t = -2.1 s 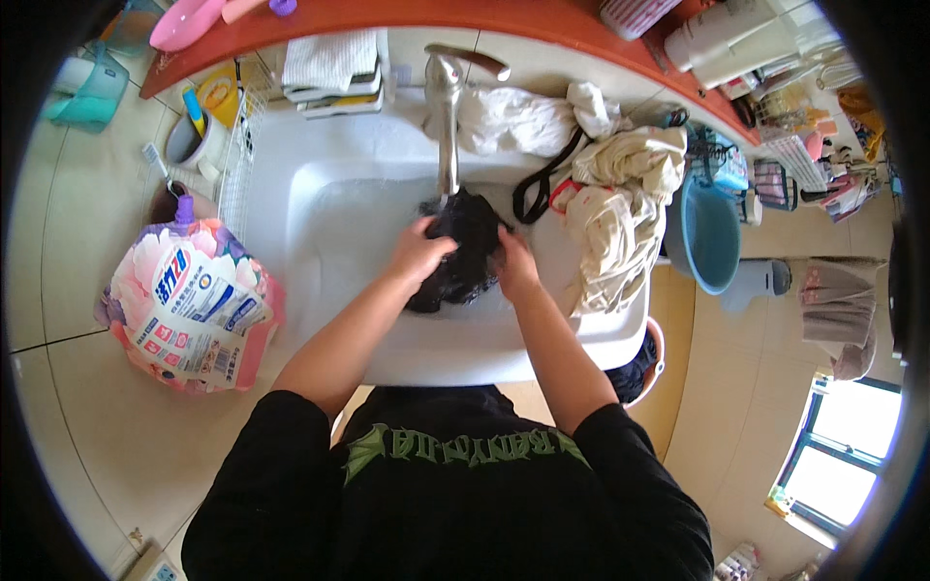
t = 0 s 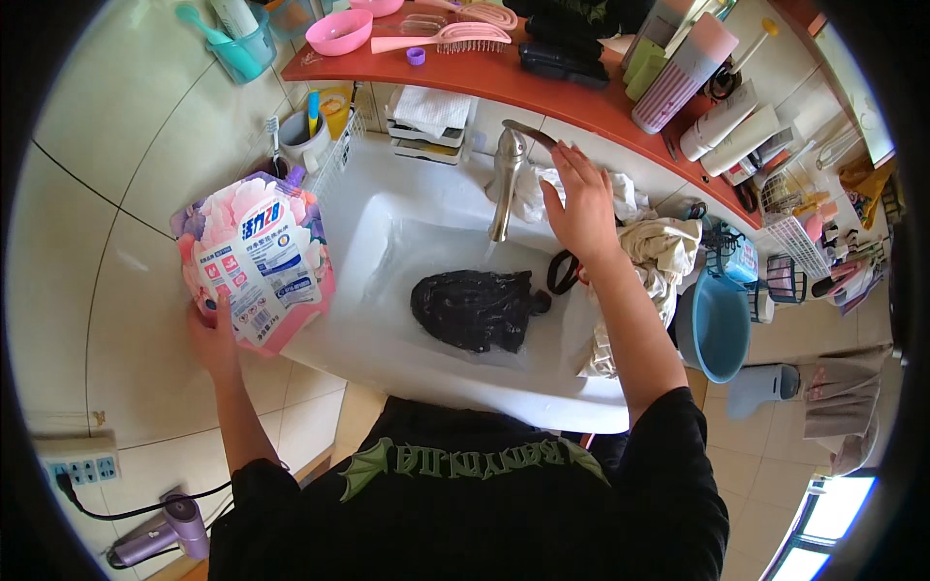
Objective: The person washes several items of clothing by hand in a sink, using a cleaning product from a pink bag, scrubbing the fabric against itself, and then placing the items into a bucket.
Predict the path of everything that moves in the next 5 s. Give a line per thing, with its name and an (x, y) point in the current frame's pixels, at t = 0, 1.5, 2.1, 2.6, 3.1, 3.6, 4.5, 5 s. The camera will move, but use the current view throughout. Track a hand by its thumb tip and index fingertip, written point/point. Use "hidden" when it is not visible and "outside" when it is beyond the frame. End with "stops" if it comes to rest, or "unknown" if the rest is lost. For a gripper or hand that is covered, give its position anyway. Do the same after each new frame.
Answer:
pink detergent bag: (259, 264) (480, 240) (461, 233) (418, 232) (435, 237) (412, 254) (375, 272) (374, 272)
metal faucet handle: (532, 134) (538, 155) stops
left hand: (223, 301)/(196, 295) (427, 249)/(397, 218) (347, 297)/(327, 190) (347, 309)/(323, 279) (365, 308)/(344, 284) (374, 334)/(356, 305) (341, 341)/(331, 310) (322, 338)/(316, 310)
right hand: (552, 188)/(560, 150) (473, 312)/(458, 267) (419, 308)/(399, 290) (407, 303)/(377, 290) (377, 326)/(363, 293) (390, 332)/(387, 305) (417, 295)/(403, 279) (431, 274)/(428, 256)

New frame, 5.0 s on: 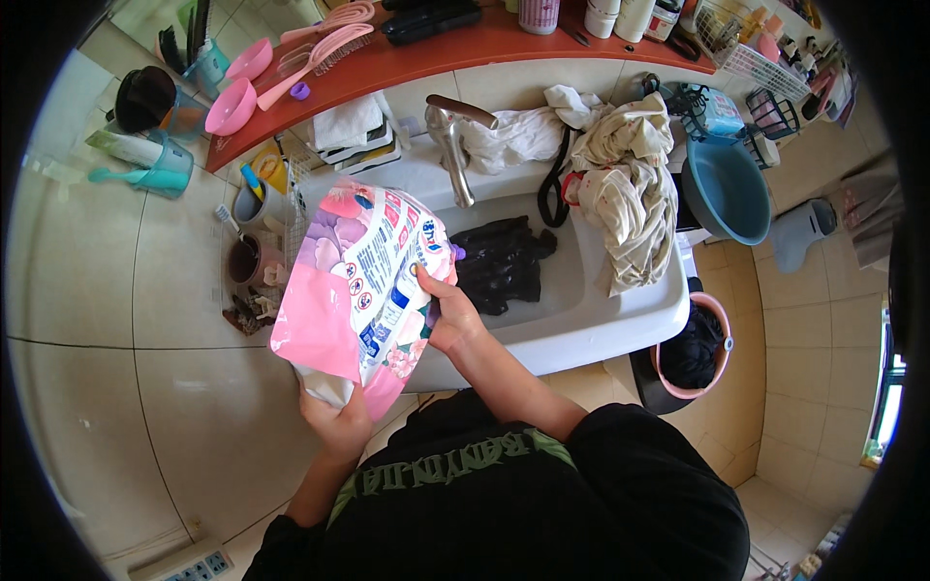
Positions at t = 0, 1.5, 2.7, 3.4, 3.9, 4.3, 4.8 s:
pink detergent bag: (366, 290) (353, 283) (273, 350) (267, 336) stops
left hand: (345, 370)/(329, 348) (343, 376)/(333, 357) (288, 387)/(265, 381) (328, 392)/(319, 397) (479, 288)/(457, 254) (539, 294)/(519, 288) (473, 274)/(471, 266)
right hand: (418, 267)/(412, 252) (445, 237)/(419, 236) (291, 301)/(297, 287) (343, 302)/(353, 271) (525, 267)/(538, 255) (527, 218)/(483, 230) (517, 254)/(519, 255)

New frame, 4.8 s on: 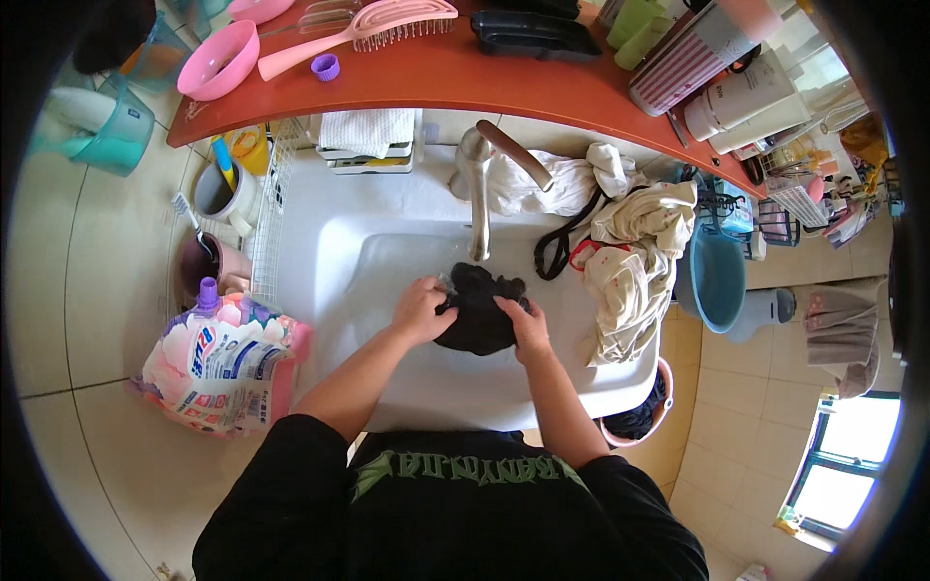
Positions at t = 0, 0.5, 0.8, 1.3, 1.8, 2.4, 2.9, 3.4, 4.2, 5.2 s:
black garment: (478, 309) (529, 319) (494, 312) (506, 296) (472, 313) (486, 296) (487, 302) (485, 299) (466, 311) (476, 298)
left hand: (450, 308)/(448, 298) (455, 322)/(464, 296) (452, 312)/(448, 293) (507, 348)/(511, 315) (449, 277)/(437, 283) (507, 355)/(498, 313) (489, 312)/(476, 299) (465, 310)/(448, 283) (427, 277)/(421, 277) (437, 307)/(421, 284)
right hand: (502, 300)/(501, 297) (560, 313)/(568, 311) (522, 294)/(517, 293) (553, 280)/(502, 271) (513, 284)/(490, 283) (528, 266)/(482, 268) (501, 282)/(483, 278) (506, 294)/(497, 300) (510, 290)/(510, 292) (514, 311)/(523, 292)

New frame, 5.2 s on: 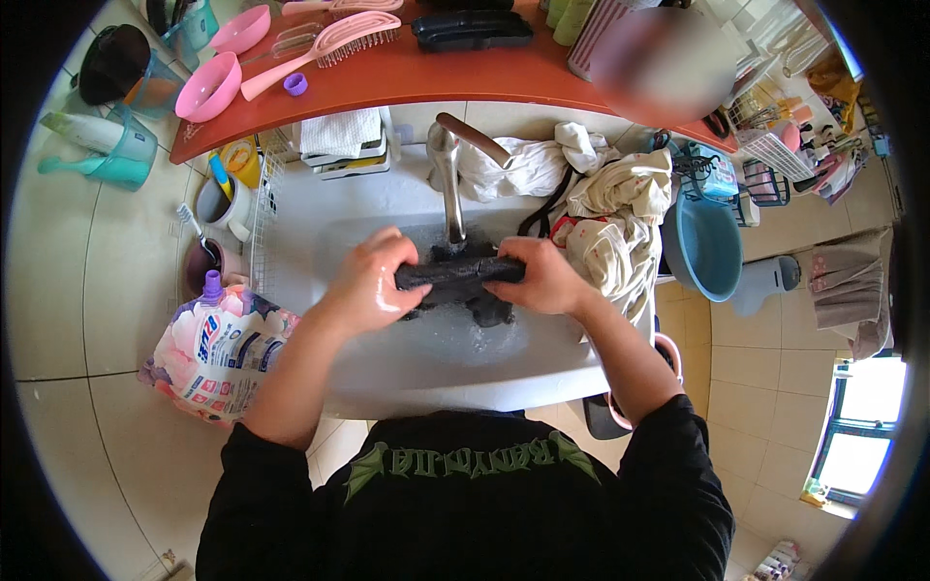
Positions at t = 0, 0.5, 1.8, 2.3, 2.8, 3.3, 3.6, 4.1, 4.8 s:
left hand: (422, 288)/(405, 266) (405, 290)/(399, 262) (386, 284)/(383, 271) (376, 286)/(372, 282) (431, 289)/(422, 276) (550, 339)/(538, 316) (497, 283)/(481, 289) (420, 317)/(416, 293) (529, 332)/(515, 323)
right hand: (497, 288)/(504, 269) (534, 292)/(529, 261) (535, 280)/(542, 255) (528, 274)/(533, 263) (452, 305)/(450, 301) (501, 263)/(466, 265) (510, 263)/(487, 255) (482, 290)/(480, 303) (516, 277)/(482, 277)

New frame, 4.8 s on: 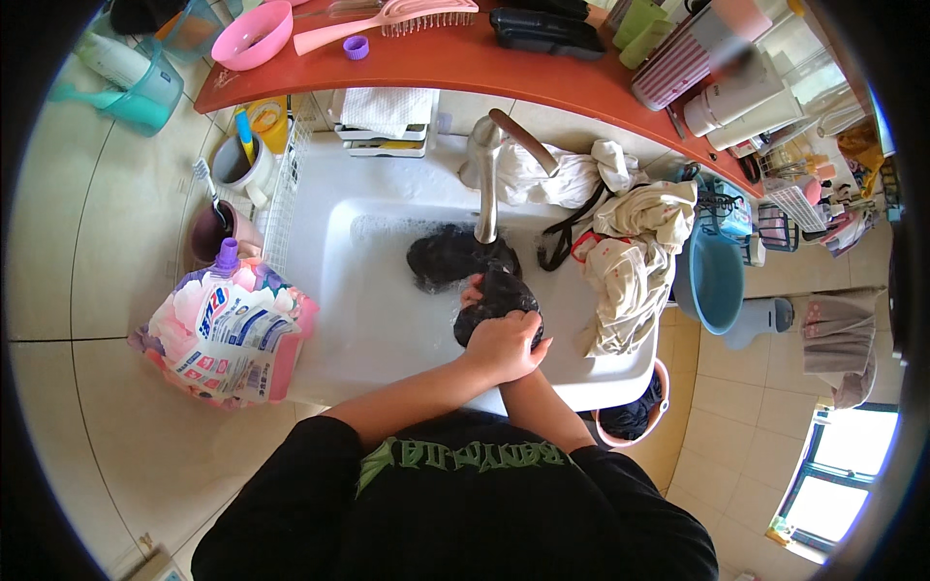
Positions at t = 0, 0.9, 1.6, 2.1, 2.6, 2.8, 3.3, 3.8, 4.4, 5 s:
black garment: (477, 277) (474, 284) (504, 290) (485, 287) (477, 299) (488, 297) (490, 290) (474, 297) (501, 293) (467, 300)
left hand: (543, 341)/(530, 330) (422, 294)/(414, 275) (521, 373)/(544, 339) (446, 289)/(435, 277) (465, 308)/(456, 296) (502, 343)/(503, 329) (509, 287)/(491, 289) (439, 276)/(428, 260) (537, 340)/(524, 331) (413, 286)/(424, 286)
right hand: (533, 283)/(500, 279) (503, 286)/(492, 292) (539, 252)/(490, 251) (537, 263)/(511, 263) (498, 302)/(493, 303) (516, 283)/(499, 278) (508, 281)/(491, 277) (494, 297)/(497, 292) (531, 275)/(502, 269) (533, 261)/(509, 255)

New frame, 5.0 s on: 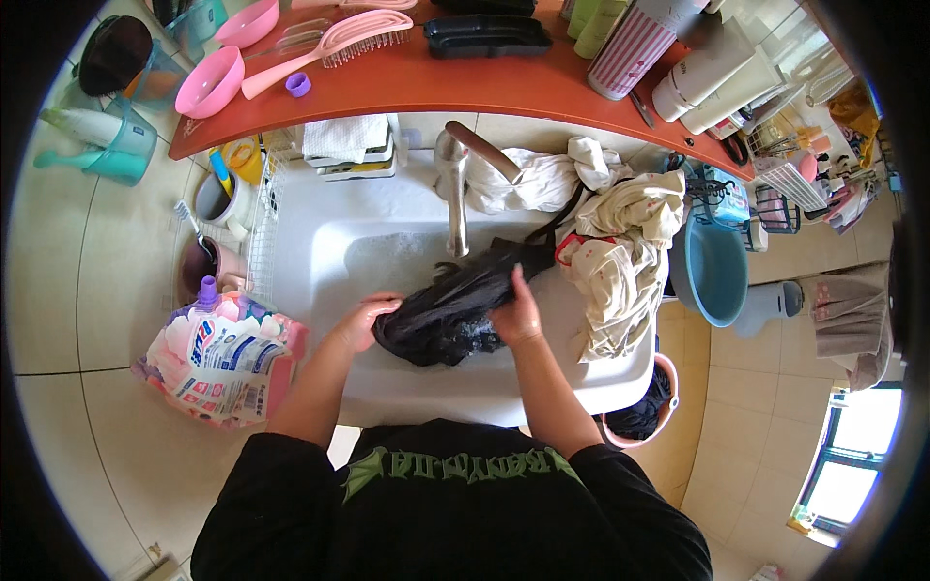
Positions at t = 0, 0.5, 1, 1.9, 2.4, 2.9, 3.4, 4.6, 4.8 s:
black garment: (453, 312) (449, 305) (454, 308) (470, 323) (455, 318) (449, 307) (459, 304) stops
left hand: (398, 303)/(410, 301) (371, 292)/(364, 288) (411, 270)/(385, 281) (477, 274)/(463, 276) (415, 291)/(405, 281) (529, 324)/(504, 313) (406, 266)/(399, 269) (400, 263)/(390, 276) (443, 313)/(434, 293)
right hand: (518, 268)/(494, 264) (513, 278)/(507, 269) (512, 284)/(517, 275) (479, 268)/(449, 272) (476, 282)/(481, 274) (501, 259)/(473, 259) (519, 259)/(491, 265) (504, 269)/(488, 280) (475, 309)/(481, 295)

